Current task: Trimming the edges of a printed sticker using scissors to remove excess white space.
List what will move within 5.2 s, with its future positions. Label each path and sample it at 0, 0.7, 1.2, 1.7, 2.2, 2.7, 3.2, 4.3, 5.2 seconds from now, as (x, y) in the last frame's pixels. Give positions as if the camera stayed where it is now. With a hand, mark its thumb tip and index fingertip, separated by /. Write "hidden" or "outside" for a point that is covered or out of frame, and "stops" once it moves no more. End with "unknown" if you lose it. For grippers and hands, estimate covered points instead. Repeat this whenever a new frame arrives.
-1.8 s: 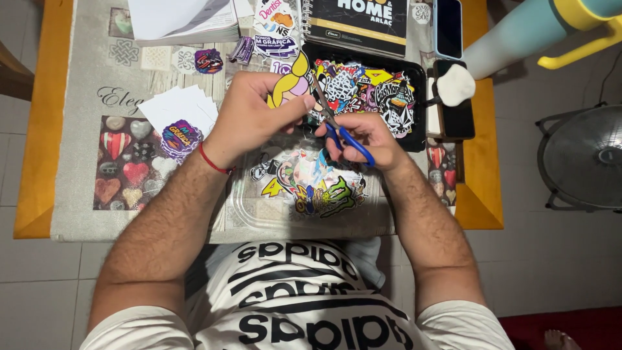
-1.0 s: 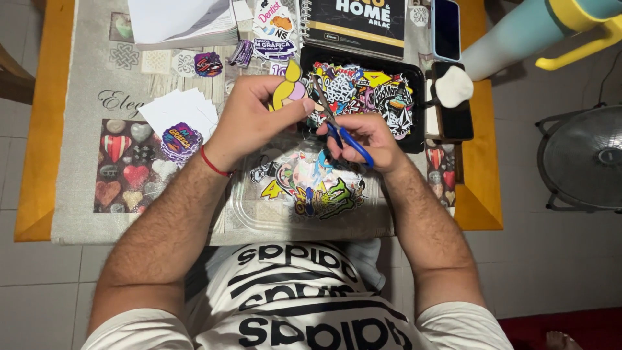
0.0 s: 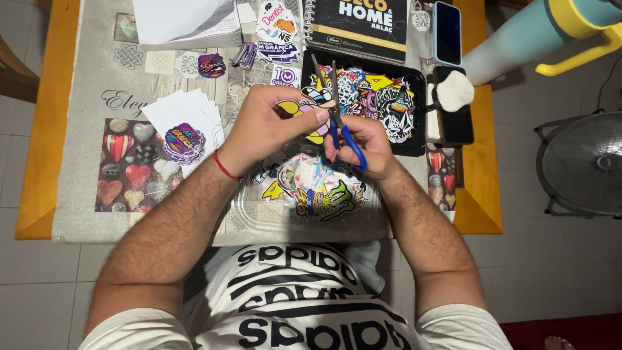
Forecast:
yellow-haired cartoon girl sticker: (305, 112) (304, 105) (305, 94) (308, 98) (305, 96) (302, 88) (298, 79) (298, 83) (297, 84)
left hand: (320, 113)/(318, 114) (316, 112)/(310, 117) (316, 102)/(301, 115) (323, 104)/(305, 121) (318, 104)/(302, 119) (314, 96)/(300, 110) (305, 89)/(296, 102) (314, 96)/(304, 110) (319, 95)/(311, 102)
right hand: (338, 152)/(321, 136) (335, 148)/(321, 126) (337, 150)/(323, 124) (339, 147)/(322, 121) (338, 147)/(324, 122) (337, 146)/(324, 123) (334, 148)/(324, 125) (335, 151)/(321, 127) (345, 158)/(320, 134)

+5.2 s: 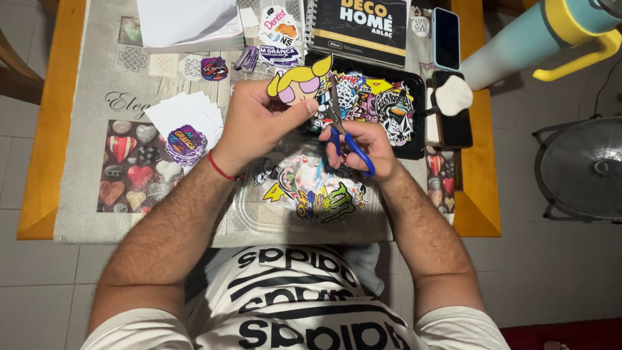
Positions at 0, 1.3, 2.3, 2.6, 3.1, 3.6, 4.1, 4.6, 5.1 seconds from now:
yellow-haired cartoon girl sticker: (299, 87) (303, 90) (305, 96) (307, 97) (314, 102) stops
left hand: (322, 98)/(314, 105) (324, 103)/(309, 111) (316, 99)/(313, 96) (317, 99)/(314, 95) (324, 110)/(320, 107) (329, 113)/(321, 117) (325, 110)/(315, 113) (321, 106)/(316, 104) (322, 109)/(318, 106)
right hand: (346, 160)/(322, 137) (341, 158)/(322, 135) (345, 158)/(322, 132) (346, 156)/(323, 131) (344, 155)/(323, 128) (342, 152)/(324, 126) stops

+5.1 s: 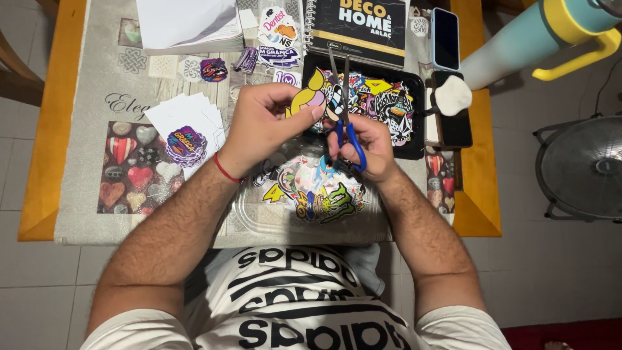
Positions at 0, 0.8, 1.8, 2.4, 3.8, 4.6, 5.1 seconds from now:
yellow-haired cartoon girl sticker: (313, 101) (307, 93) (321, 40) (332, 65) outside (362, 25) (317, 181)
blue-handled scissors: (344, 115) (343, 114) (367, 85) (383, 93) (412, 57) (393, 92) (345, 209)
left hand: (321, 108)/(317, 105) (313, 99)/(308, 93) (346, 56)/(341, 77) (361, 86)/(360, 83) (386, 41)/(381, 40) (360, 70)/(358, 69) (332, 199)/(334, 206)
right hand: (339, 149)/(326, 126) (337, 148)/(327, 125) (343, 136)/(330, 93) (363, 143)/(348, 105) (387, 118)/(362, 78) (377, 143)/(360, 102) (334, 245)/(324, 208)

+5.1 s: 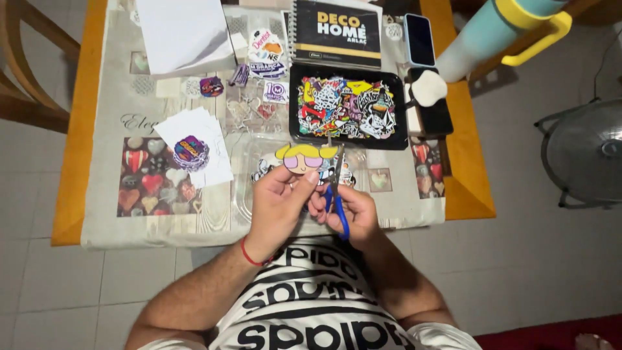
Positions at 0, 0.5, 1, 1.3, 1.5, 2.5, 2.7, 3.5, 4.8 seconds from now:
yellow-haired cartoon girl sticker: (304, 160) (311, 191) (315, 189) (316, 187) (316, 186) (333, 178) (334, 178) (338, 186) (344, 196)
blue-handled scissors: (333, 189) (335, 212) (339, 213) (339, 213) (338, 213) (335, 225) stops
left hand: (318, 174)/(321, 182) (321, 201)/(322, 207) (325, 200)/(326, 204) (324, 202)/(325, 200) (321, 202)/(321, 198) (315, 191)/(313, 181) (314, 190)/(312, 178) (314, 187)/(310, 171) (321, 196)/(315, 181)
right hand: (324, 218)/(315, 191) (327, 243)/(317, 218) (328, 241)/(319, 217) (329, 242)/(321, 220) (329, 243)/(322, 220) (327, 254)/(320, 232) (328, 255)/(320, 234) (327, 260)/(319, 242) (325, 262)/(318, 240)

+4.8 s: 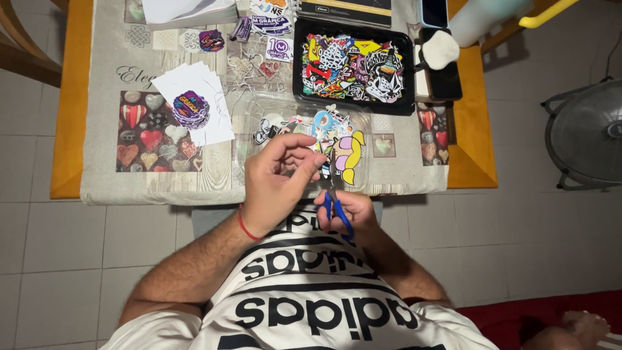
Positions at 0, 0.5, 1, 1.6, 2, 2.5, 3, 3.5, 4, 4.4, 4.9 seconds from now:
left hand: (319, 155)/(313, 140) (321, 156)/(314, 142) (324, 160)/(319, 146) (325, 161)/(319, 147) (325, 162)/(319, 147) (328, 165)/(323, 150) (328, 167)/(323, 152) (326, 168)/(323, 153) (328, 163)/(323, 145) (329, 168)/(327, 149) (331, 169)/(329, 150)
right hand: (323, 224)/(316, 204) (326, 223)/(317, 202) (339, 222)/(317, 197) (335, 221)/(318, 196) (333, 220)/(319, 197) (341, 222)/(318, 195) (338, 221)/(319, 194) (336, 219)/(319, 195) (333, 221)/(317, 192) (347, 221)/(320, 191) (348, 223)/(319, 200)

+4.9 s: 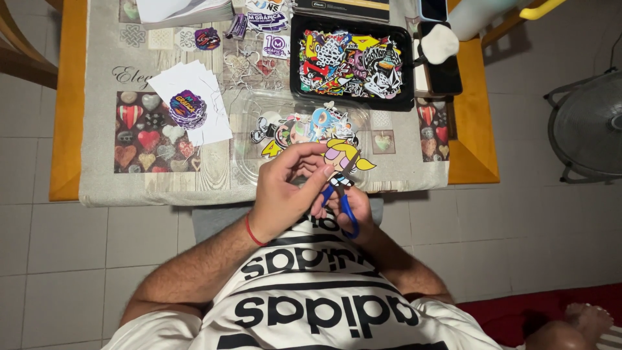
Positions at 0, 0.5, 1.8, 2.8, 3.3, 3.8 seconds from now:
yellow-haired cartoon girl sticker: (338, 158) (331, 161) (328, 166) stops
left hand: (327, 167)/(325, 148) (329, 176)/(332, 160) (330, 171)/(328, 181) (323, 164)/(323, 176) (321, 165)/(319, 177) (318, 164)/(310, 176)
right hand: (346, 221)/(317, 198) (342, 219)/(320, 195) (346, 217)/(322, 193) (333, 213)/(319, 191) stops

